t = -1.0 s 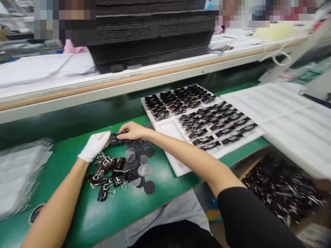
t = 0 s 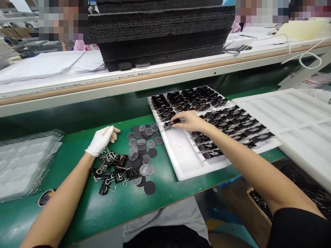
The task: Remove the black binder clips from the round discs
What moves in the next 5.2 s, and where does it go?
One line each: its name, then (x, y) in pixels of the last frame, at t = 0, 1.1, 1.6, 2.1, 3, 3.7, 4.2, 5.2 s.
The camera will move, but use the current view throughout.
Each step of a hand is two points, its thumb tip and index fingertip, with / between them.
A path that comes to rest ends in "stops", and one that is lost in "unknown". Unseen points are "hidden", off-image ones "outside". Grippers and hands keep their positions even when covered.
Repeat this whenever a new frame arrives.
round disc assembly with black binder clips: (172, 124) (183, 122) (178, 122) (179, 125) stops
round metal watch case: (46, 198) (46, 198) (46, 198) (46, 198) (60, 176) (132, 141) (135, 143) (139, 140)
round dark translucent disc: hidden hidden hidden hidden (143, 144) (133, 138) (136, 141) (139, 139)
left hand: (115, 126)/(119, 132) (116, 128)/(120, 134) (114, 127)/(119, 133) (99, 127)/(108, 132) (74, 177)/(66, 169) (136, 145)/(130, 139) (139, 145)/(135, 139) (126, 130)/(118, 144)
right hand: (173, 125)/(171, 122) (185, 126)/(178, 116) (177, 124)/(174, 122) (153, 142)/(151, 141) (146, 147)/(145, 146) (143, 139)/(134, 139) (134, 140)/(135, 135) (137, 142)/(138, 138)

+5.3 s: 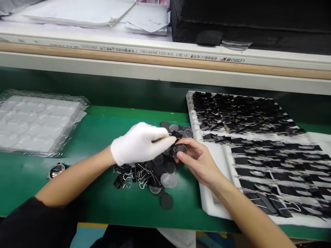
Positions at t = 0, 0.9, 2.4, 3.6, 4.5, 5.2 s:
round metal watch case: (179, 150) (185, 143) (180, 143) (145, 128) (144, 131) (136, 125)
round dark translucent disc: (179, 149) (186, 142) (181, 142) (145, 128) (145, 131) (136, 125)
black binder clip: (175, 137) (173, 133) (135, 128) (138, 128) (137, 128) (130, 124)
black binder clip: hidden hidden hidden (144, 159) (144, 157) (149, 124)
left hand: (171, 137)/(153, 148) (165, 138)/(145, 138) (142, 106)/(140, 110) (140, 107)/(141, 110) (126, 105)/(135, 108) (135, 129)/(136, 122)
right hand: (175, 153)/(175, 146) (181, 143)/(180, 136) (171, 148)/(171, 135) (143, 134)/(143, 126) (145, 163)/(142, 160) (148, 122)/(152, 124)

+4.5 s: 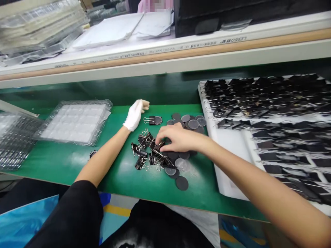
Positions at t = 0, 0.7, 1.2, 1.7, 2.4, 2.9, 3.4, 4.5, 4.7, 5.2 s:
round metal watch case: (158, 121) (150, 117) (153, 119) (157, 119) (156, 110) (157, 120) (172, 111) (236, 127) stops
round dark translucent disc: (158, 120) (151, 117) (153, 118) (157, 118) (157, 109) (158, 119) (175, 110) (239, 126) stops
black binder clip: (152, 121) (145, 118) (147, 120) (151, 122) (152, 114) (153, 121) (166, 112) (228, 126) stops
black binder clip: (159, 146) (162, 118) (163, 120) (164, 120) (160, 109) (161, 118) (174, 111) (243, 127) (244, 127) (247, 128)
left hand: (141, 101)/(149, 103) (150, 122)/(151, 116) (152, 124)/(152, 118) (158, 125)/(155, 117) (150, 108)/(152, 112) (151, 116)/(150, 117) (145, 106)/(152, 111) (152, 110)/(155, 114) stops
right hand: (160, 147)/(157, 145) (161, 114)/(165, 116) (153, 98)/(158, 98) (160, 98)/(162, 99) (158, 107)/(159, 108) (161, 120)/(163, 122) (176, 113)/(172, 109) (242, 131)/(240, 127) (245, 132)/(243, 128) (250, 135)/(248, 130)

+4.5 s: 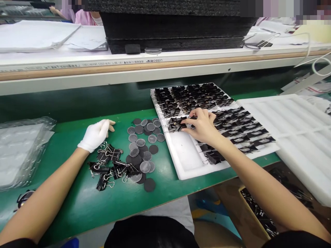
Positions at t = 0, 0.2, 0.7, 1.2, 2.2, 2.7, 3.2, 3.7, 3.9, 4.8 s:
round metal watch case: (26, 198) (26, 198) (26, 198) (60, 175) (118, 135) (134, 138) (140, 131) (140, 134) stops
round dark translucent disc: hidden hidden hidden (141, 144) (132, 132) (135, 136) (141, 130) (140, 133) stops
black binder clip: hidden hidden hidden hidden hidden hidden (109, 150) (115, 130) (118, 135) (113, 132)
left hand: (108, 122)/(114, 126) (108, 122)/(114, 126) (107, 120)/(112, 125) (65, 166)/(57, 158) (123, 137)/(120, 114) (142, 140)/(144, 121) (113, 150)/(103, 146) (113, 124)/(105, 132) (115, 117)/(108, 126) (114, 109)/(111, 113)
right hand: (183, 127)/(182, 124) (185, 127)/(184, 124) (188, 128)/(187, 125) (141, 146)/(139, 142) (130, 134)/(130, 126) (131, 136)/(134, 133) (136, 130)/(141, 130) (135, 132)/(142, 130) (135, 133)/(141, 131) (138, 143)/(140, 128)

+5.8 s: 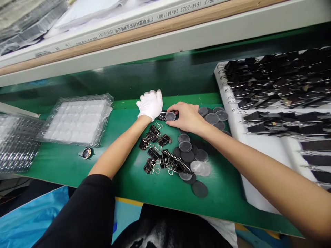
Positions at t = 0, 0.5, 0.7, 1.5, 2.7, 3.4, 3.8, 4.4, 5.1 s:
round metal watch case: (170, 117) (169, 116) (169, 115) (167, 117) (164, 112) (159, 107) (163, 114) (167, 114) (166, 107)
round dark translucent disc: (170, 116) (169, 116) (169, 114) (168, 116) (164, 112) (159, 106) (163, 114) (167, 114) (166, 106)
black binder clip: (162, 116) (161, 115) (161, 115) (159, 116) (157, 112) (151, 108) (156, 114) (160, 114) (159, 106)
black binder clip: (164, 141) (164, 141) (164, 141) (164, 141) (174, 111) (174, 115) (174, 114) (176, 113) (173, 108)
left hand: (159, 95)/(157, 92) (158, 94)/(157, 93) (158, 94)/(157, 93) (164, 111)/(164, 110) (162, 118)/(158, 111) (157, 112)/(151, 109) (161, 120)/(155, 114) (166, 121)/(161, 112) (162, 108)/(161, 103)
right hand: (168, 122)/(166, 113) (166, 122)/(165, 113) (166, 120)/(165, 112) (163, 137)/(164, 139) (168, 104)/(173, 104) (166, 90)/(169, 90) (170, 90)/(173, 91) (174, 89)/(176, 91) (175, 75)/(173, 86)

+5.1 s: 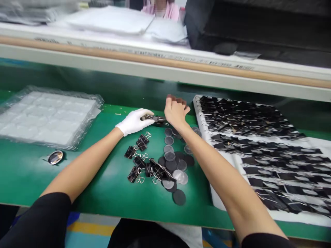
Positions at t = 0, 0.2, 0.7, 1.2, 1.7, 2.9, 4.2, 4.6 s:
round metal watch case: (157, 120) (155, 115) (160, 122) (242, 153) (235, 154) (239, 160) stops
round dark translucent disc: (157, 118) (154, 115) (158, 121) (233, 150) (229, 152) hidden hidden hidden
black binder clip: (150, 118) (149, 116) (153, 120) (227, 151) (223, 152) (228, 158) stops
black binder clip: (162, 122) (159, 116) (163, 122) (243, 151) (236, 154) hidden hidden hidden
round metal watch case: (55, 157) (55, 157) (55, 157) (55, 157) (55, 157) (54, 159) (184, 133) (179, 138)
round dark translucent disc: hidden hidden hidden hidden hidden (178, 135) (186, 132) (180, 137)
black binder clip: hidden (144, 139) (144, 139) (144, 139) (144, 139) (144, 139) (144, 139) (161, 125)
left hand: (153, 120)/(153, 116) (147, 105)/(145, 118) (145, 105)/(147, 121) (151, 109)/(153, 117) (154, 110)/(154, 117) (66, 163)/(53, 154) (161, 133)/(154, 130) (164, 120)/(152, 130)
right hand: (168, 96)/(165, 104) (160, 114)/(160, 112) (163, 124)/(162, 121) (244, 155)/(237, 146) (238, 157)/(233, 152) (180, 138)/(175, 133) (185, 131)/(185, 132) (182, 137)/(177, 133)

